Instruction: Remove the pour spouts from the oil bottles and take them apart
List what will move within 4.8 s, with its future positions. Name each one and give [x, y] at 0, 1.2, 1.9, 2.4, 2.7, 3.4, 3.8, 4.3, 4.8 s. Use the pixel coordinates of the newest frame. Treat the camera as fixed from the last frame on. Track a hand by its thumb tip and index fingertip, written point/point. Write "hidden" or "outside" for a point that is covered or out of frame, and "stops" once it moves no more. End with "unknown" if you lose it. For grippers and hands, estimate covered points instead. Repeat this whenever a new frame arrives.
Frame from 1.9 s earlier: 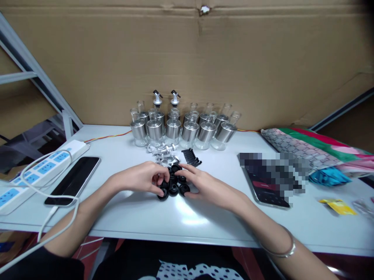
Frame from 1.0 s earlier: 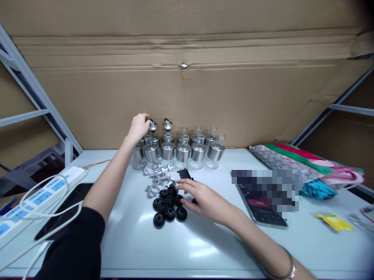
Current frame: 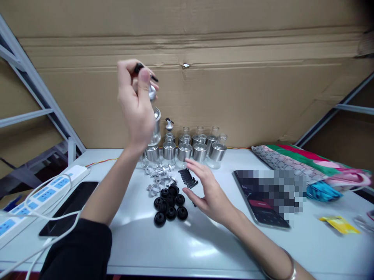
glass oil bottle with steel sleeve: [154, 124] [193, 189] [200, 230] [200, 223] [194, 212] [196, 190] [153, 149] [151, 148] [151, 146]
silver pour spout: [150, 91] [183, 163] [185, 172] [186, 165] [185, 160] [170, 147] [125, 123] [134, 126] [138, 129]
black spout lever: [151, 76] [184, 154] [187, 163] [191, 158] [192, 157] [176, 141] [125, 115] [136, 121] [141, 124]
small black spout cap: [138, 68] [178, 147] [186, 156] [186, 149] [187, 149] [172, 135] [115, 109] [130, 117] [136, 121]
left hand: [143, 64]/[146, 75] [213, 175]/[196, 169] [199, 197]/[196, 197] [217, 182]/[208, 175] [207, 167]/[198, 164] [194, 158]/[182, 158] [150, 123]/[141, 128] [148, 127]/[143, 131] [150, 130]/[145, 131]
right hand: [187, 187]/[185, 164] [186, 203]/[185, 181] [217, 250]/[182, 228] [214, 220]/[182, 220] [196, 206]/[178, 208] [205, 167]/[180, 180] [208, 163]/[189, 166] [210, 165]/[191, 166] [209, 167]/[190, 167]

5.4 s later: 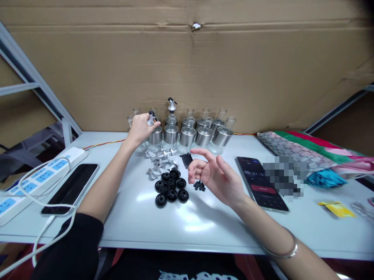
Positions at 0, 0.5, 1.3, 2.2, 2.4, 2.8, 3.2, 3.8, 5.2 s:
silver pour spout: [151, 120] [143, 110] [161, 123] [183, 172] [183, 172] [183, 171] [182, 174] [187, 182] [173, 161]
black spout lever: [154, 117] [147, 105] [165, 118] [187, 167] [188, 166] [189, 166] [188, 170] [193, 177] [200, 172]
small black spout cap: [151, 113] [140, 101] hidden hidden hidden hidden hidden hidden hidden
left hand: [159, 122]/[153, 124] [153, 113]/[149, 113] [164, 129]/[161, 132] [174, 183]/[168, 184] [173, 182]/[169, 182] [176, 181]/[173, 180] [184, 194]/[172, 181] [181, 191]/[171, 188] [171, 170]/[164, 167]
right hand: [215, 155]/[192, 154] [215, 153]/[193, 153] [200, 161]/[195, 152] [183, 178]/[185, 167] [184, 177]/[184, 168] [188, 174]/[185, 164] [179, 179]/[189, 176] [184, 182]/[189, 179] [202, 166]/[198, 165]

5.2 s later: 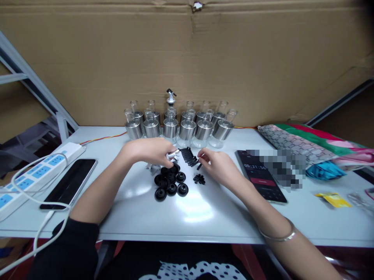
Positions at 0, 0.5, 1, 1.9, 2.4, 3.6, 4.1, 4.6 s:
silver pour spout: [172, 156] [172, 156] [172, 156] [172, 156] [172, 156] [173, 157] [177, 166] [177, 165]
left hand: [170, 164]/[164, 161] [171, 165]/[163, 162] [172, 166]/[163, 162] [172, 166]/[163, 161] [172, 166]/[164, 162] [175, 168]/[165, 163] [177, 189]/[169, 171] [182, 183]/[181, 180]
right hand: [202, 159]/[198, 159] [206, 165]/[198, 168] [203, 165]/[197, 168] [203, 167]/[200, 171] [201, 165]/[193, 166] [201, 161]/[190, 159] [187, 166]/[183, 163] [188, 166]/[184, 165]

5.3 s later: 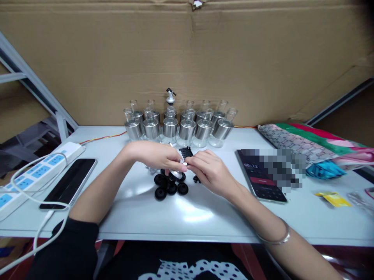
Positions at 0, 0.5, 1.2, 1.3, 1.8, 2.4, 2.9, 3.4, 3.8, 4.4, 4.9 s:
small black spout cap: hidden hidden hidden hidden [196, 159] [193, 165] [199, 167] [188, 173] [187, 173] [191, 169] [190, 170]
left hand: [188, 170]/[171, 175] [189, 170]/[176, 172] [191, 170]/[178, 172] [190, 170]/[177, 173] [185, 166]/[174, 169] [182, 166]/[170, 167] stops
right hand: [189, 165]/[185, 166] [190, 165]/[188, 170] [191, 164]/[193, 175] [191, 164]/[195, 176] [194, 154]/[200, 176] [193, 161]/[196, 169] [201, 165]/[201, 171] [196, 170]/[186, 174] [196, 172]/[184, 176] [193, 169]/[190, 174] [193, 169]/[187, 173]

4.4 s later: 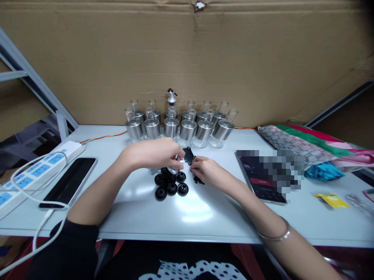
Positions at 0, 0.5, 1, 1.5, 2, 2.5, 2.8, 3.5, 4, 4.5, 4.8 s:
right hand: [193, 169]/[190, 174] [193, 170]/[187, 173] [194, 169]/[188, 172] [199, 168]/[189, 169] [204, 170]/[196, 174] [202, 171]/[194, 177] [201, 172]/[191, 176] [201, 185]/[193, 178] [209, 183]/[195, 177] [199, 189]/[193, 176] [194, 182]/[190, 183]

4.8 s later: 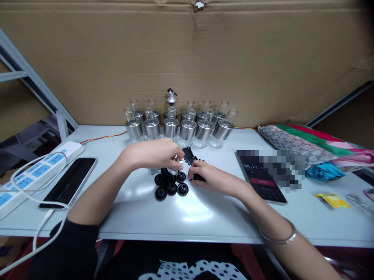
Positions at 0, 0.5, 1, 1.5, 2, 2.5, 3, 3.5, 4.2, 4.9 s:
silver pour spout: [174, 164] [174, 165] [174, 164] [174, 164] [174, 164] [186, 159] [203, 151] [180, 160] [184, 171] [180, 172]
left hand: [181, 167]/[170, 167] [181, 166]/[169, 168] [181, 167]/[169, 168] [180, 166]/[169, 167] [180, 167]/[172, 168] [191, 160]/[191, 162] [214, 164]/[217, 147] [185, 167]/[188, 154] [187, 178]/[192, 162] [188, 179]/[188, 163]
right hand: [194, 182]/[190, 183] [199, 186]/[190, 175] [202, 187]/[194, 180] [200, 186]/[194, 179] [195, 168]/[194, 172] [190, 167]/[189, 167] [209, 151]/[206, 166] [186, 161]/[189, 165] [187, 175]/[184, 169] [184, 171]/[185, 167]

